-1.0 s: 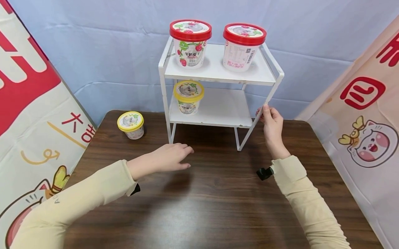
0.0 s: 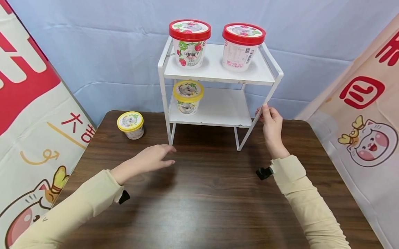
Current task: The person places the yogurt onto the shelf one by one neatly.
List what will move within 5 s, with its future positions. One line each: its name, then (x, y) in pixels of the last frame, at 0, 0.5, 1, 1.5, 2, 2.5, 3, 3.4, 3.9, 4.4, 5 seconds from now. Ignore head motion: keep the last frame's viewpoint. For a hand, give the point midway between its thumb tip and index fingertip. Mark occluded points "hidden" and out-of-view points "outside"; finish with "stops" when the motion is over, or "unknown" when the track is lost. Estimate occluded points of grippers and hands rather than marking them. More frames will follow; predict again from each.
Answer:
left hand: (180, 157) (170, 151) (164, 145) (156, 136) (148, 128) (139, 122) (133, 120) (131, 121) stops

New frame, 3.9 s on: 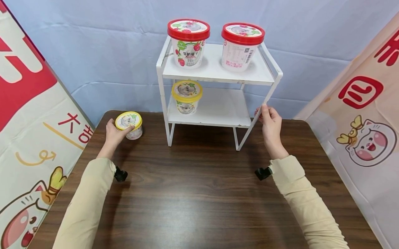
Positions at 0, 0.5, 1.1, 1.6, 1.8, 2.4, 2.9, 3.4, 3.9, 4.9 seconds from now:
yogurt cup with yellow lid: (130, 124) (129, 125) (129, 125) (130, 124) (130, 125) (130, 125) (131, 127) (132, 129) (135, 131) (142, 138)
left hand: (127, 122) (127, 123) (128, 122) (129, 122) (129, 123) (130, 124) (130, 125) (132, 127) (134, 128) (140, 136)

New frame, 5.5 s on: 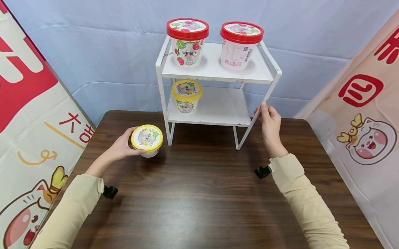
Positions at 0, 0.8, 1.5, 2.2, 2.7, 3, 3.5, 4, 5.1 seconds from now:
yogurt cup with yellow lid: (148, 140) (158, 142) (167, 143) (174, 142) (182, 140) (187, 137) (199, 132) (204, 127) (212, 115)
left hand: (147, 139) (156, 141) (166, 141) (173, 140) (181, 137) (188, 135) (199, 128) (204, 124) (211, 111)

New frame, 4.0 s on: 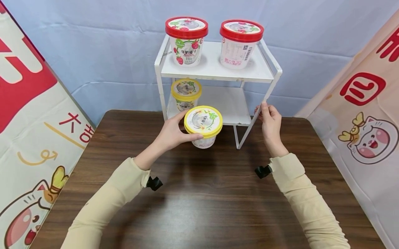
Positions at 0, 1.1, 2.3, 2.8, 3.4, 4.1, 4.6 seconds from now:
yogurt cup with yellow lid: (203, 127) (212, 115) (220, 102) (223, 97) (227, 96) stops
left hand: (204, 123) (211, 111) (221, 98) (225, 93) (230, 91) (230, 92) (232, 94)

